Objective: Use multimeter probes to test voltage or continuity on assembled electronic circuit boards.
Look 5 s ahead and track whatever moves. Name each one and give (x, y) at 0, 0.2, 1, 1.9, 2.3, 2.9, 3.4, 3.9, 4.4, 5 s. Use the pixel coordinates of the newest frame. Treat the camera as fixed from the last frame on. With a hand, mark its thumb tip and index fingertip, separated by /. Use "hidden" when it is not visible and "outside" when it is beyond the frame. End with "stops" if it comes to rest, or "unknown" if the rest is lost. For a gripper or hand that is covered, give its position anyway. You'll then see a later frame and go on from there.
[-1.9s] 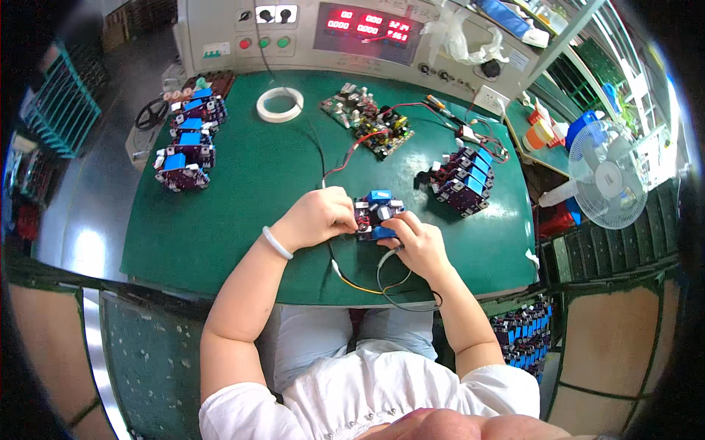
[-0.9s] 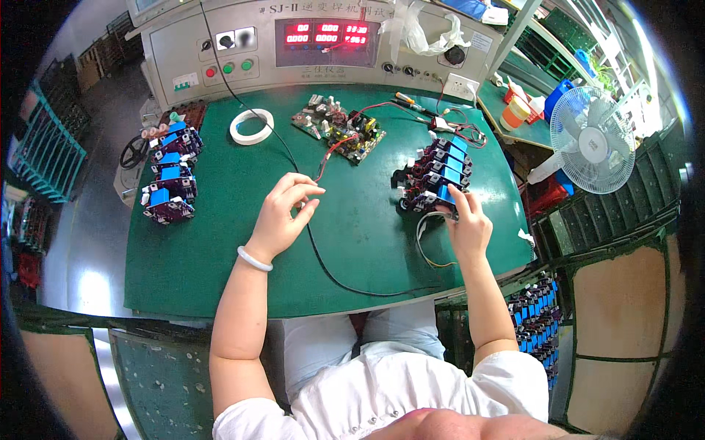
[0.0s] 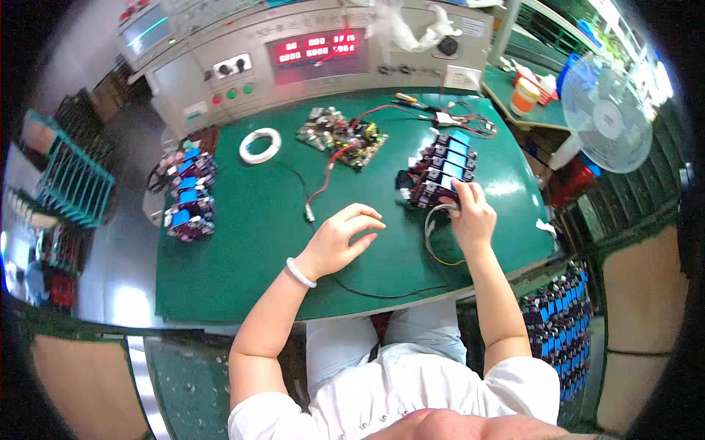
purple circuit board with blue capacitors: (189, 221) (189, 221) (202, 246) (332, 267) (360, 233) stops
gray test probe with black cable: (449, 208) (453, 210) (442, 272) (434, 298) (441, 259) (392, 217) (400, 222) (399, 220) (398, 220) (398, 213)
yellow test lead with white clip: (443, 261) (439, 257) hidden (434, 234) (422, 263) (415, 259) stops
red power lead with white connector: (310, 213) (310, 213) (310, 213) (310, 213) (310, 213) (321, 212) (347, 202) (349, 202) (349, 200) (356, 204)
left hand: (372, 239)/(380, 229) (314, 240)/(316, 227) (203, 259)/(183, 261) (316, 286)/(316, 252) (344, 225)/(362, 207) (316, 216)/(323, 208) (341, 208)/(346, 201) (338, 204)/(348, 199) (342, 206)/(349, 197) (345, 207)/(352, 199)
right hand: (450, 201)/(456, 184) (451, 210)/(470, 178) (420, 252)/(422, 248) (407, 277)/(407, 270) (416, 247)/(415, 239) (382, 220)/(382, 205) (370, 225)/(373, 207) stops

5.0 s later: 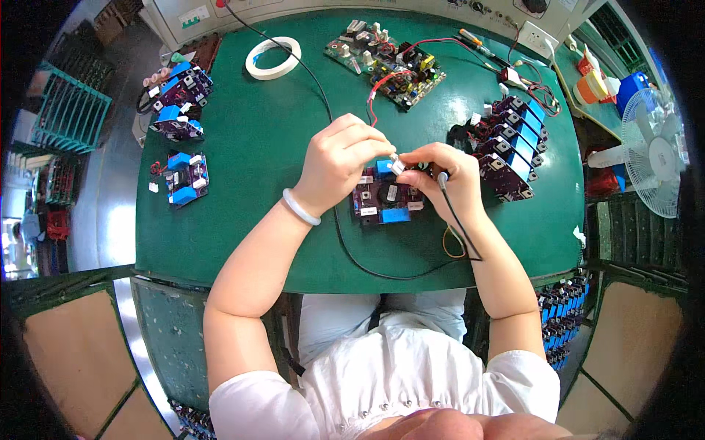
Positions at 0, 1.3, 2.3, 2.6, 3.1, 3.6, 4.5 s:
gray test probe with black cable: (442, 178) (457, 187) (450, 185) (450, 183) (461, 185) (456, 187) (434, 183)
yellow test lead with white clip: (446, 243) (346, 196) (347, 202) (354, 200) (359, 202) (348, 201) (352, 197)
left hand: (375, 156)/(388, 149) (342, 200)/(351, 195) (350, 205)/(356, 197) (354, 204)/(357, 197) (356, 206)/(361, 198) (349, 205)/(354, 197) (356, 205)/(352, 195)
right hand: (400, 182)/(406, 161) (462, 151)/(430, 167) (423, 184)/(425, 183) (424, 182)/(426, 182) (436, 182)/(438, 189) (426, 191)/(433, 192) (400, 188)/(410, 179)

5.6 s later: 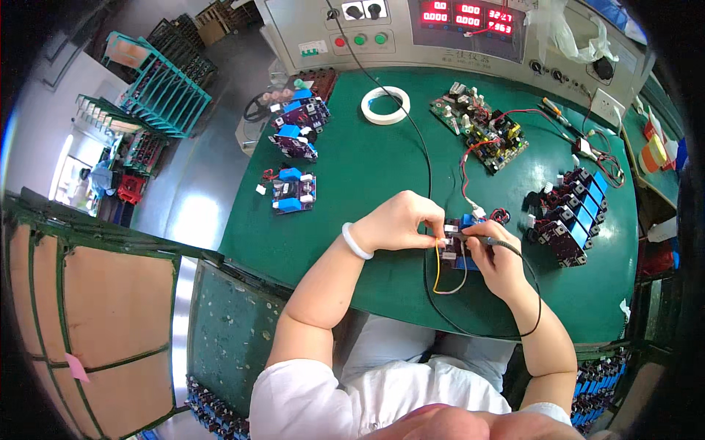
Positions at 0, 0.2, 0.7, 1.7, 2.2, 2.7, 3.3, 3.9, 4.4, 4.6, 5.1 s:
purple circuit board with blue capacitors: (463, 244) (463, 244) (463, 244) (463, 244) (463, 244) (458, 241) (463, 241) (470, 239) (481, 237) (514, 266) (550, 254)
gray test probe with black cable: (483, 240) (487, 241) (486, 240) (498, 241) (502, 244) (477, 239) (485, 241) (497, 249) (485, 266) (527, 291) (560, 260)
yellow test lead with white clip: (439, 243) (441, 243) (438, 242) (439, 238) (434, 322) (434, 322) (434, 322) (434, 322) (431, 312) (441, 319) (491, 328)
red power lead with white connector: (476, 209) (476, 209) (476, 209) (476, 209) (476, 209) (466, 202) (456, 184) (433, 197) stops
left hand: (441, 246)/(436, 238) (442, 246)/(439, 237) (440, 244)/(434, 236) (447, 245)/(439, 233) (448, 191)/(451, 180) (452, 184)/(453, 175) (452, 169)/(455, 165) (439, 193)/(440, 187) (437, 193)/(439, 183) stops
right hand: (471, 240)/(470, 233) (477, 241)/(475, 239) (472, 243)/(471, 242) (483, 243)/(481, 241) (493, 235)/(492, 208) (468, 229)/(469, 219) (478, 233)/(475, 223) (491, 250)/(498, 228) (476, 258)/(504, 246) (511, 287)/(539, 276) (554, 259)/(574, 262)

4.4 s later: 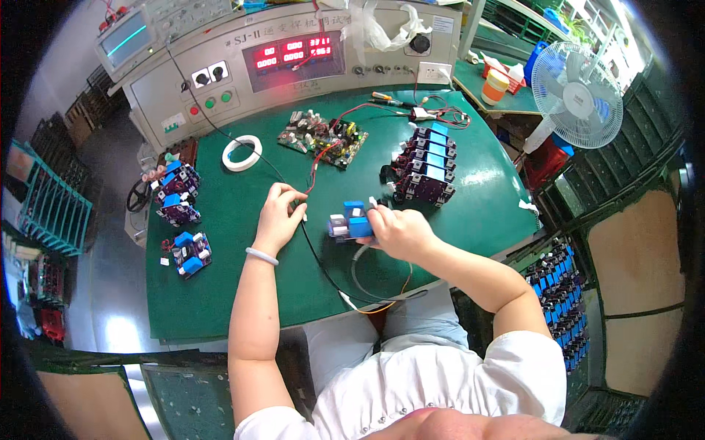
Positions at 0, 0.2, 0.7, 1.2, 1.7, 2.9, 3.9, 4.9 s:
purple circuit board with blue capacitors: (423, 186) (423, 186) (423, 186) (423, 186) (429, 156) stops
purple circuit board with blue capacitors: (355, 222) (394, 228) (423, 204) (422, 196) (426, 174) (433, 172) stops
purple circuit board with blue capacitors: (424, 166) (424, 166) (424, 166) (424, 166) (429, 144) stops
purple circuit board with blue capacitors: (426, 153) (426, 153) (426, 153) (426, 153) (430, 134) stops
purple circuit board with blue capacitors: (428, 141) (428, 141) (428, 141) (428, 141) (431, 126) (430, 120) stops
purple circuit board with blue capacitors: (431, 131) (431, 131) (431, 131) (431, 131) (433, 117) (431, 110) stops
gray test probe with black cable: (372, 243) (419, 240) (435, 204) (429, 226) (433, 200) (458, 198) (460, 198) (470, 200)
yellow test lead with white clip: (347, 300) (359, 301) (409, 288) (410, 290) (410, 286) (431, 281) stops
red power lead with white connector: (303, 213) (300, 212) (303, 212) (304, 216) (304, 216) (330, 218) stops
left hand: (305, 209)/(304, 200) (303, 208)/(301, 200) (302, 209)/(300, 200) (304, 212)/(303, 204) (303, 214)/(303, 204) (453, 433)/(441, 392) (511, 392)/(523, 363) outside/(414, 438)
right hand: (361, 241)/(379, 219) (403, 246)/(421, 224) (429, 207)/(447, 199) (422, 219)/(424, 193) (429, 192)/(430, 168) (452, 197)/(461, 166) (452, 196)/(463, 181) (462, 193)/(472, 189)

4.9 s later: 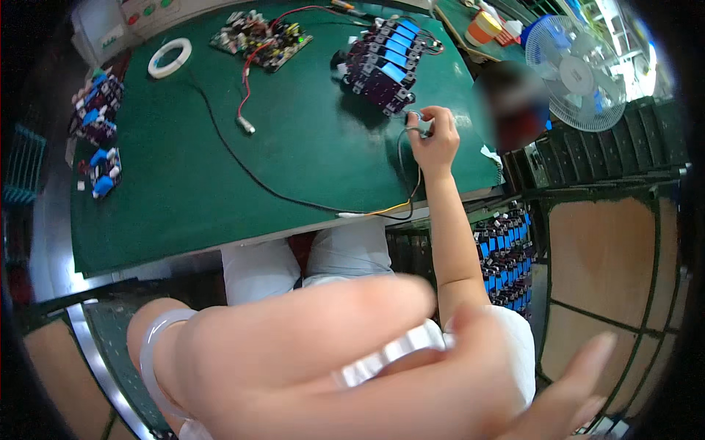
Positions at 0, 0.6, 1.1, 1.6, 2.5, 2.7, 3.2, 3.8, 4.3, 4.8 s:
purple circuit board with blue capacitors: (105, 172) (105, 172) (105, 172) (105, 172) (105, 172) (105, 172) (105, 171) (166, 144) (283, 146) (271, 150)
gray test probe with black cable: (422, 131) (419, 131) (422, 131) (420, 130) (415, 130) (418, 137) (339, 196) (317, 184) (340, 107) (271, 162)
yellow test lead with white clip: (350, 214) (350, 214) (350, 214) (350, 214) (350, 214) (350, 214) (367, 254) (280, 239) (310, 210) (278, 232)
left hand: outside/(269, 436) outside (244, 430)/(254, 402) (494, 199)/(496, 156) unknown
right hand: (415, 121)/(426, 119) (408, 114)/(420, 114) (409, 114)/(422, 116) (408, 114)/(421, 115) (407, 115)/(418, 122) (413, 120)/(420, 127) (328, 184)/(318, 165) (288, 172)/(290, 167) (308, 107)/(306, 99) (269, 156)/(253, 138)

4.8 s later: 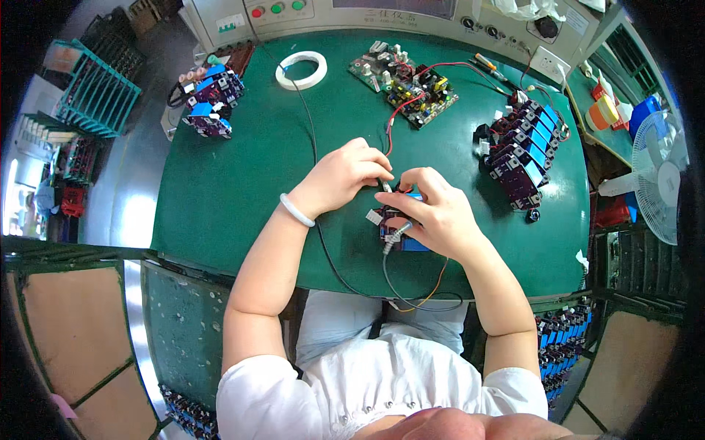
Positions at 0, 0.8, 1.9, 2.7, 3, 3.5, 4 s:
purple circuit board with blue capacitors: (405, 222) (419, 217) (421, 215) (408, 197) stops
gray test probe with black cable: (401, 231) (457, 219) (440, 244) (536, 289) (556, 224) (458, 186) (466, 182)
yellow test lead with white clip: (393, 307) (384, 302) (384, 302) (412, 307) (378, 292) (369, 200) (365, 195)
red power lead with white connector: (386, 186) (406, 188) (398, 179) (366, 168) stops
left hand: (373, 183)/(387, 177) (399, 188)/(396, 181) (391, 187)/(390, 180) (398, 331)/(443, 309) (353, 319)/(371, 322) (364, 200)/(374, 193) (359, 199)/(368, 193)
right hand: (399, 222)/(390, 203) (424, 202)/(441, 197) (429, 247)/(445, 178) (522, 226)/(525, 222) (578, 197)/(555, 193) (468, 159)/(437, 158) (488, 151)/(452, 163)

